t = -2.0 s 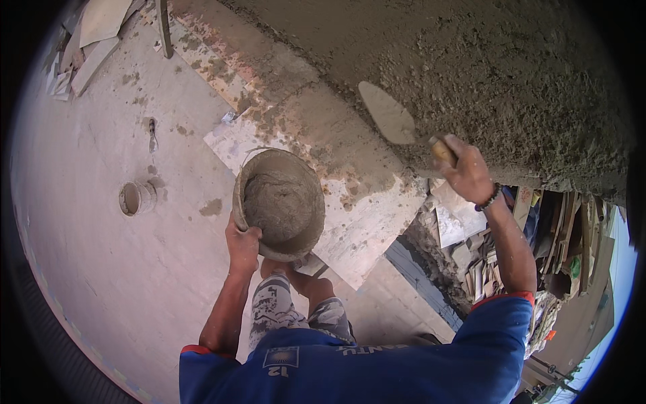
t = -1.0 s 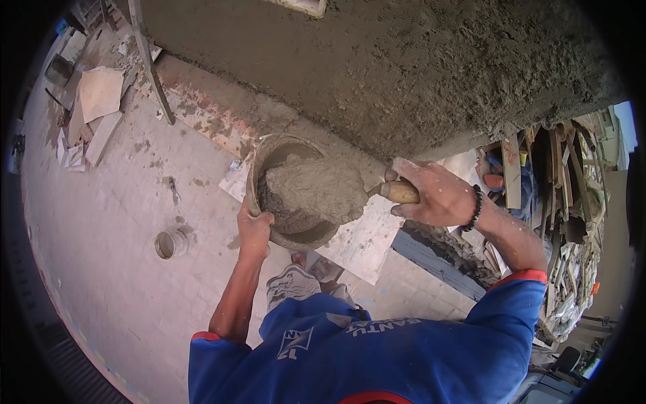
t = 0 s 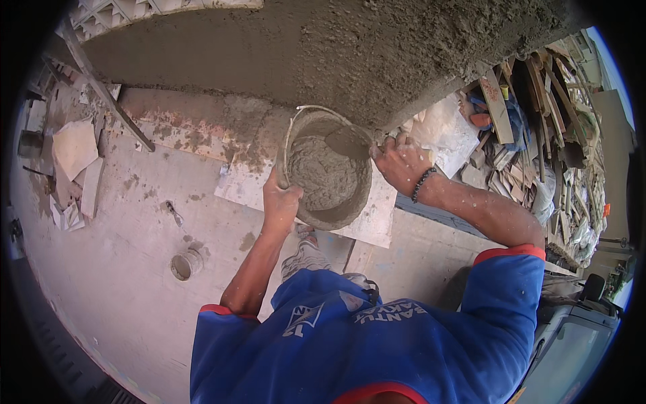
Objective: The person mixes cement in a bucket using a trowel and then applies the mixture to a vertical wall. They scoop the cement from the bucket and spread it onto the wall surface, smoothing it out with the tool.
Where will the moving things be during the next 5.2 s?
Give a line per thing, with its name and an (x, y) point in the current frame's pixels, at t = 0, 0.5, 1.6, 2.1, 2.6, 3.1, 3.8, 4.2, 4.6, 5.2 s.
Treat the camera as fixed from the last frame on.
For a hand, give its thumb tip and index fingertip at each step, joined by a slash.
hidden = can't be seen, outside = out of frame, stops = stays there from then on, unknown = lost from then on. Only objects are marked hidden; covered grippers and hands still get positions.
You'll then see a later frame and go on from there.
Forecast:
white plastic bucket coated with cement: (326, 170) (355, 163) (406, 188) (452, 203) (428, 208) (398, 217) (416, 209) (428, 202) (413, 200) (381, 213)
wooden-handled trowel: (355, 146) (370, 180) (461, 155) (450, 199) (437, 203) (462, 208) (443, 186) (432, 200) (421, 195) (430, 193)
left hand: (298, 191)/(294, 163) (322, 184)/(321, 153) (390, 212)/(376, 185) (440, 222)/(430, 195) (414, 233)/(403, 209) (390, 243)/(373, 225) (407, 230)/(394, 209) (419, 220)/(408, 197) (403, 224)/(390, 202) (376, 237)/(361, 222)
right hand: (389, 162)/(383, 152) (402, 202)/(399, 184) (498, 157)/(492, 140) (465, 205)/(462, 195) (463, 209)/(459, 195) (484, 204)/(475, 189) (475, 181)/(466, 171) (446, 206)/(439, 193) (441, 201)/(437, 189) (450, 189)/(440, 177)

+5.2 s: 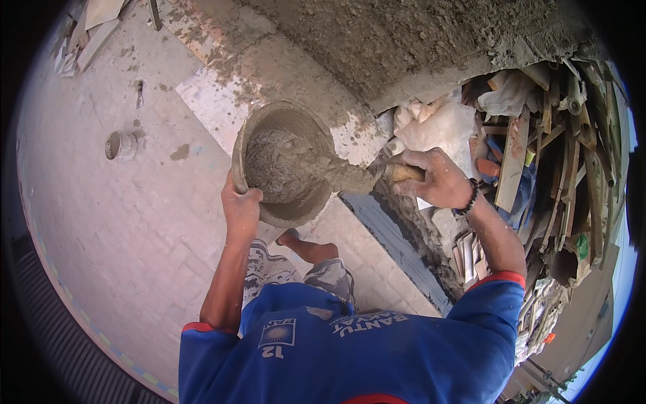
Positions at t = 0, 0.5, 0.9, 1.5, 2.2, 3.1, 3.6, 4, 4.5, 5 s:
white plastic bucket coated with cement: (285, 165) (290, 179) (336, 177) (324, 162) (276, 162) (337, 163) (354, 151) (345, 122) (318, 143) (405, 169)
wooden-handled trowel: (365, 177) (429, 108) (374, 159) (342, 173) (336, 171) (380, 151) (361, 160) (429, 158) hidden (475, 146)
left hand: (259, 190)/(253, 160) (268, 200)/(264, 171) (308, 193)/(311, 154) (289, 183)/(289, 144) (253, 188)/(248, 161) (301, 177)/(309, 132) (295, 171)/(306, 108) (270, 141)/(278, 84) (266, 168)/(267, 111) (347, 178)/(370, 111)
right hand: (399, 188)/(395, 164) (470, 151)/(472, 129) (399, 187)/(393, 166) (365, 202)/(368, 183) (368, 180)/(363, 157) (403, 186)/(400, 166) (388, 203)/(395, 179) (494, 232)/(514, 168) unknown

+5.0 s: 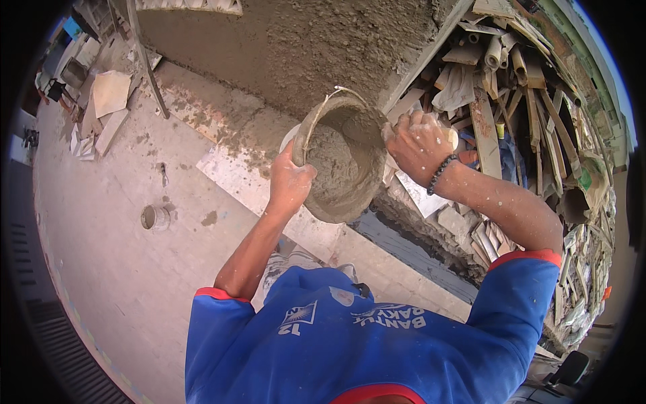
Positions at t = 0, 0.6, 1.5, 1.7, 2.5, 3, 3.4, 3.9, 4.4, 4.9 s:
white plastic bucket coated with cement: (338, 158) (350, 139) (318, 140) (321, 146) (352, 134) (329, 120) (302, 128) (328, 158) (371, 171) (333, 179)
wooden-handled trowel: (371, 129) (363, 157) outside (411, 54) (360, 157) (376, 94) (405, 16) (436, 32) (389, 146) (338, 171)
left hand: (309, 170)/(311, 137) (314, 154)/(316, 116) (280, 163)/(276, 128) (288, 165)/(284, 129) (323, 146)/(325, 108) (286, 139)/(284, 101) (261, 153)/(256, 115) (287, 181)/(279, 145) (344, 181)/(348, 139) (301, 199)/(295, 154)
right hand: (404, 143)/(408, 138) (398, 176)/(395, 157) outside (472, 67)/(463, 47) (382, 174)/(380, 157) (432, 120)/(431, 93) (500, 24)/(489, 10) (498, 60)/(485, 41) (413, 165)/(415, 158) (373, 191)/(371, 171)

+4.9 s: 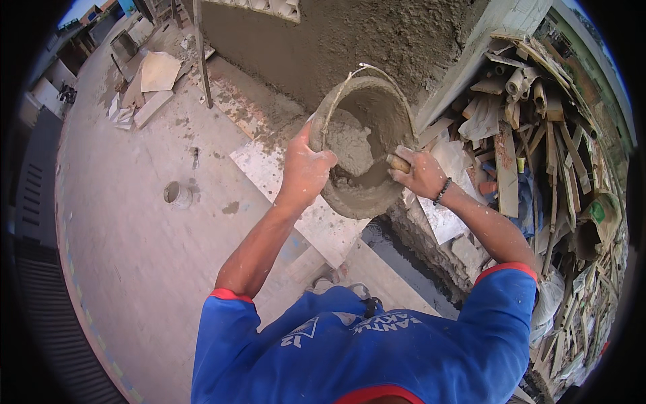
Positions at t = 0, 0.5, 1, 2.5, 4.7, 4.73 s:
white plastic bucket coated with cement: (361, 144) (376, 130) (382, 122) (357, 124) (341, 108) (338, 107)
wooden-handled trowel: (365, 154) (423, 104) outside (364, 128) (348, 135) (344, 132)
left hand: (332, 156)/(333, 120) (331, 147)/(324, 107) (346, 149)/(329, 112) (322, 140)/(314, 101) (325, 136)/(311, 97) (317, 137)/(303, 98)
right hand: (393, 176)/(394, 158) (487, 132)/(486, 101) outside (400, 148)/(397, 128) (367, 146)/(362, 131) (362, 144)/(358, 129)

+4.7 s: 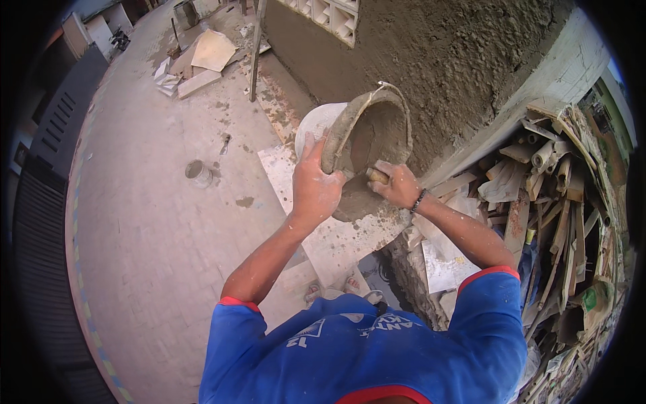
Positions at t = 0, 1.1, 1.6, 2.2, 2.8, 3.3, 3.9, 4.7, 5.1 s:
white plastic bucket coated with cement: (359, 149) (343, 135) (355, 161) (335, 174) (315, 183) (327, 196) (348, 187) (354, 167) (365, 156)
wooden-handled trowel: (363, 170) outside (456, 100) (354, 182) (331, 180) (338, 205) (383, 177) (371, 169) (441, 88)
left hand: (333, 172)/(331, 133) (311, 166)/(303, 134) (330, 184)/(321, 156) (319, 208)/(306, 183) (285, 205)/(283, 174) (299, 214)/(299, 186) (324, 214)/(324, 177) (319, 189)/(318, 160) (328, 183)/(321, 153)

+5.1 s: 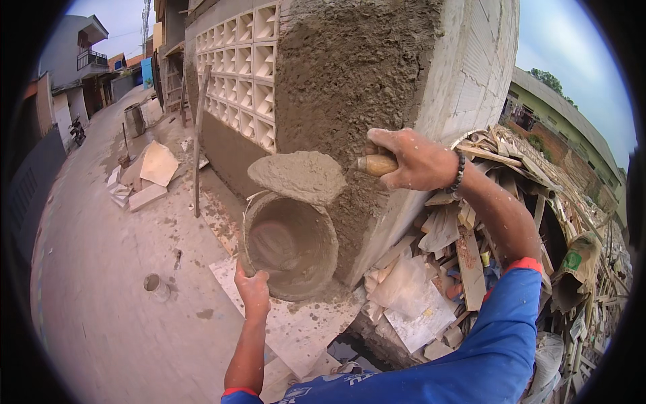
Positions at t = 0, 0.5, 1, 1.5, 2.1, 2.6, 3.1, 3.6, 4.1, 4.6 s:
white plastic bucket coated with cement: (290, 245) (305, 262) (313, 273) (315, 251) (338, 250) (341, 253) (332, 255) (332, 263) (339, 250) (334, 240)
wooden-handled trowel: (318, 175) (435, 17) (358, 197) (329, 260) (342, 231) (337, 254) (347, 269) (337, 259) (350, 236) (345, 231)
left hand: (265, 274)/(254, 250) (286, 292)/(270, 270) (302, 297)/(286, 278) (313, 289)/(295, 270) (317, 274)/(308, 252) (314, 278)/(309, 256) (310, 281)/(303, 259) (312, 286)/(305, 266) (320, 280)/(312, 260) (324, 278)/(301, 253)
right hand: (381, 182)/(378, 154) (454, 27)/(450, 26) (401, 193)/(397, 186) (343, 277)/(339, 272) (370, 254)/(361, 246) (369, 274)/(360, 268) (372, 282)/(372, 278) (367, 280)/(367, 279) (368, 267)/(366, 266) (358, 266)/(356, 262)

